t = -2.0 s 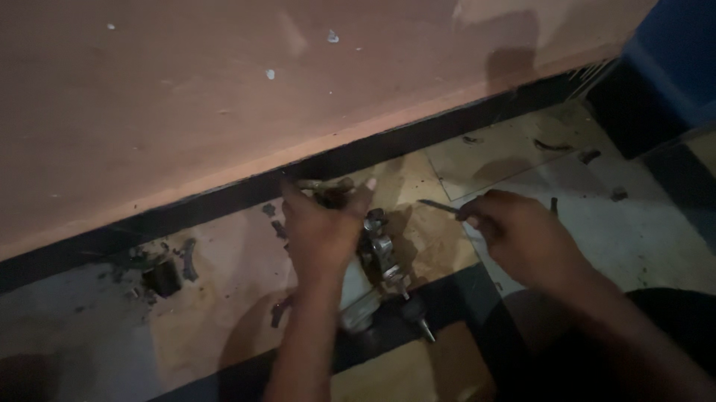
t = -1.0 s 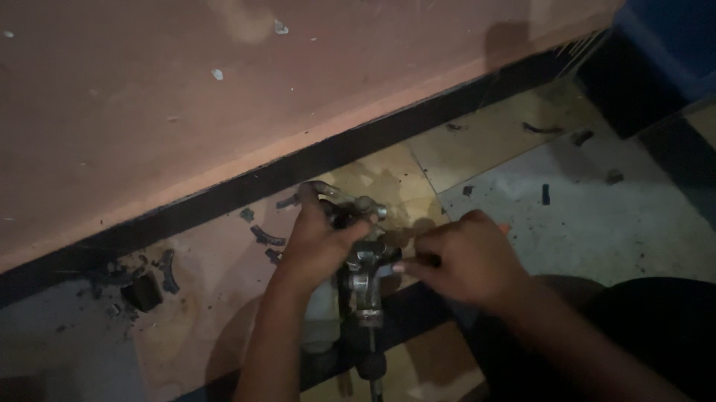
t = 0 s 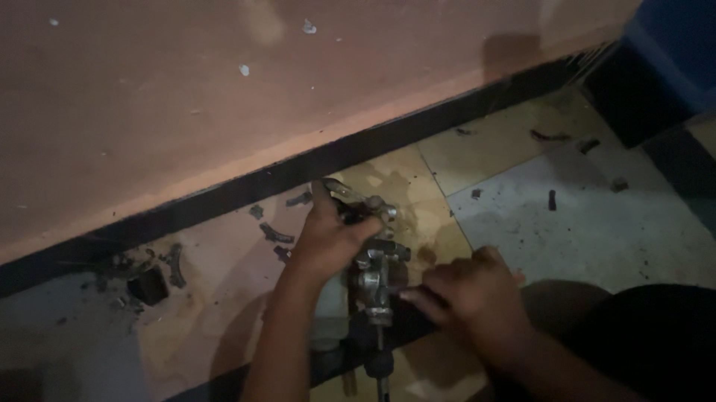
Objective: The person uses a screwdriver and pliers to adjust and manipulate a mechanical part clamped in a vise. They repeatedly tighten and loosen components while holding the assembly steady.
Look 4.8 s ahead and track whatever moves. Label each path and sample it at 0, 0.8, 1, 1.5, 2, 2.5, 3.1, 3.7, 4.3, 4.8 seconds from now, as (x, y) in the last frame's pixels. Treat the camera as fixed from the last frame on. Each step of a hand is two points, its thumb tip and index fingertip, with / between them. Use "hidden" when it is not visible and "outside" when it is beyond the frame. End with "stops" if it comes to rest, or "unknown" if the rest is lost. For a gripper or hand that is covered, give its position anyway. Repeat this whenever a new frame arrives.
thin flat-bladed tool with orange handle: (418, 291) (422, 271) (419, 273) (414, 298) (415, 274) (412, 271) (409, 281) (408, 287) (404, 284) (402, 282)
left hand: (382, 216)/(338, 178) (385, 212)/(327, 172) (386, 213)/(336, 176) (387, 212)/(336, 166) (367, 210)/(321, 174) (371, 208)/(303, 183) (380, 211)/(304, 184) (383, 203)/(307, 171) (377, 209)/(333, 168) (381, 208)/(305, 170)
right hand: (404, 293)/(431, 288) (409, 291)/(431, 286) (413, 291)/(437, 286) (407, 295)/(430, 286) (419, 288)/(427, 279) (407, 282)/(397, 264) (401, 286)/(391, 272) (395, 291)/(393, 280) (390, 293)/(388, 283) (401, 301)/(393, 295)

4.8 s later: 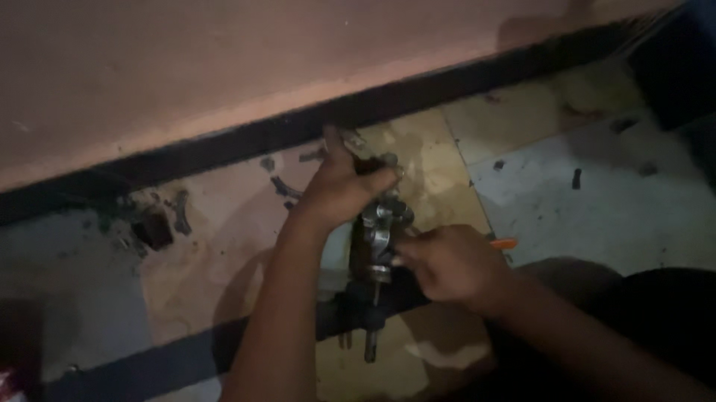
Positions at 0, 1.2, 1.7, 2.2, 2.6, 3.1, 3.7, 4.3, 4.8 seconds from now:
thin flat-bladed tool with orange handle: (414, 250) (412, 248) (415, 253) (417, 255) (414, 229) (413, 242) (411, 227) (404, 238) (410, 230)
left hand: (400, 172)/(323, 127) (400, 173)/(328, 132) (398, 178)/(327, 131) (401, 172)/(328, 130) (398, 173)/(326, 130) (403, 166)/(327, 129) (395, 166)/(322, 135) (393, 159)/(330, 130) (393, 165)/(326, 131)
right hand: (411, 269)/(404, 262) (406, 258)/(405, 248) (398, 256)/(402, 268) (413, 262)/(409, 257) (411, 249)/(414, 250) (405, 246)/(402, 240) (408, 253)/(400, 244) (408, 256)/(398, 253) (408, 251)/(401, 246)

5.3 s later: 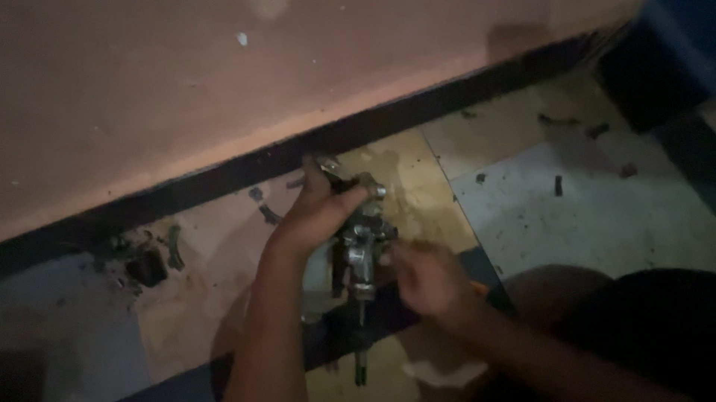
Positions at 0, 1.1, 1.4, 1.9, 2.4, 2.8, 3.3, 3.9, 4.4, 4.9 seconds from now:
metal brake master cylinder assembly with plastic reservoir: (356, 256) (355, 251) (356, 256) (356, 256) (357, 256) (360, 257) (368, 247) (363, 248) (361, 262) (362, 260)
thin flat-bladed tool with orange handle: (397, 252) (405, 245) (400, 256) (404, 243) (400, 234) (403, 246) (407, 234) (430, 213) (409, 246) (410, 247)
left hand: (372, 188)/(306, 158) (366, 182)/(321, 151) (369, 186)/(317, 152) (369, 183)/(315, 154) (370, 184)/(313, 154) (375, 181)/(305, 151) (380, 171)/(303, 149) (378, 175)/(308, 143) (390, 193)/(323, 150) (387, 191)/(319, 154)
right hand: (402, 272)/(392, 264) (405, 256)/(406, 262) (388, 255)/(384, 268) (394, 243)/(396, 248) (393, 237)/(394, 253) (397, 246)/(402, 254) (401, 240)/(399, 256) (419, 220)/(429, 233) (407, 245)/(403, 244) (402, 245)/(406, 252)

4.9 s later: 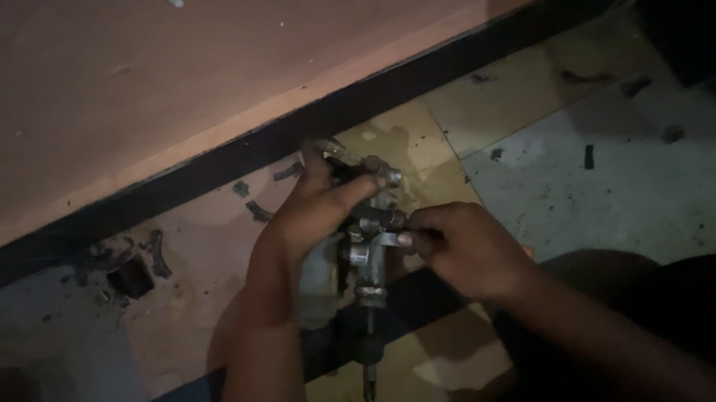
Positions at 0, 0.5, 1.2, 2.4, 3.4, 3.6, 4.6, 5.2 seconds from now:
thin flat-bladed tool with orange handle: (409, 239) (403, 242) (414, 238) (416, 245) (427, 239) (424, 231) (418, 252) (418, 241)
left hand: (380, 178)/(304, 140) (376, 163)/(319, 130) (377, 169)/(299, 142) (375, 167)/(299, 141) (378, 167)/(301, 142) (382, 169)/(298, 143) (384, 174)/(307, 142) (382, 171)/(301, 143)
right hand: (400, 238)/(406, 245) (389, 241)/(396, 256) (413, 246)/(414, 240) (410, 254)/(404, 260) (434, 270)/(420, 249) (432, 260)/(419, 246) (420, 269)/(413, 258) (429, 282)/(417, 255)

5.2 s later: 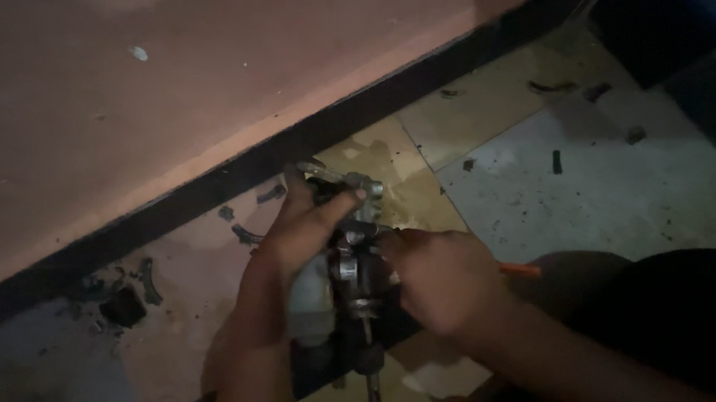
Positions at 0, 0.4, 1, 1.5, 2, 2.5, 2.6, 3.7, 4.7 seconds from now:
thin flat-bladed tool with orange handle: (398, 257) (396, 256) (413, 261) (399, 266) (393, 261) (392, 258) (393, 262) (399, 255) (395, 253)
left hand: (360, 192)/(285, 169) (361, 189)/(309, 161) (360, 190)/(310, 158) (360, 191)/(289, 166) (360, 195)/(288, 168) (360, 195)/(309, 164) (361, 194)/(312, 160) (360, 194)/(321, 157) (364, 193)/(319, 158)
right hand: (412, 297)/(398, 270) (411, 278)/(397, 261) (424, 277)/(409, 263) (388, 280)/(390, 266) (381, 273)/(386, 264) (378, 272)/(389, 264) (378, 272)/(387, 265) (391, 266)/(397, 261) (401, 269)/(396, 258)

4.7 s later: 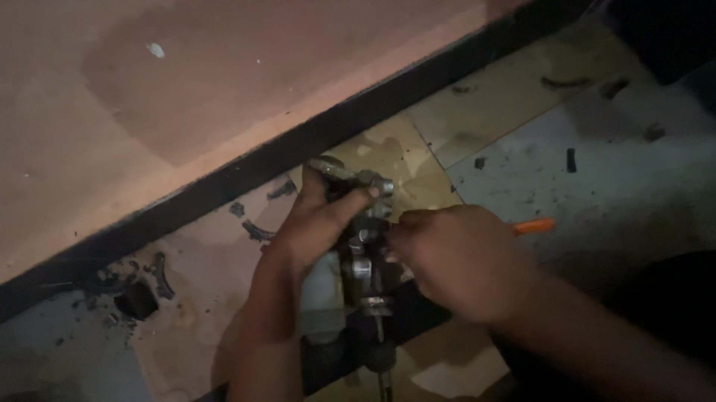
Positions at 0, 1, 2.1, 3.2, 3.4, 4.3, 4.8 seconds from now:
metal brake master cylinder assembly with plastic reservoir: (360, 268) (356, 270) (357, 248) (355, 258) stops
left hand: (375, 187)/(329, 151) (365, 193)/(328, 158) (349, 180)/(324, 178) (356, 189)/(336, 186) (350, 189)/(338, 184) (352, 188)/(349, 176) (355, 185)/(341, 166)
right hand: (411, 264)/(406, 252) (409, 262)/(404, 250) (400, 249)/(398, 240) (395, 256)/(399, 248) (399, 260)/(408, 256) (396, 254)/(389, 242) (398, 245)/(394, 238)

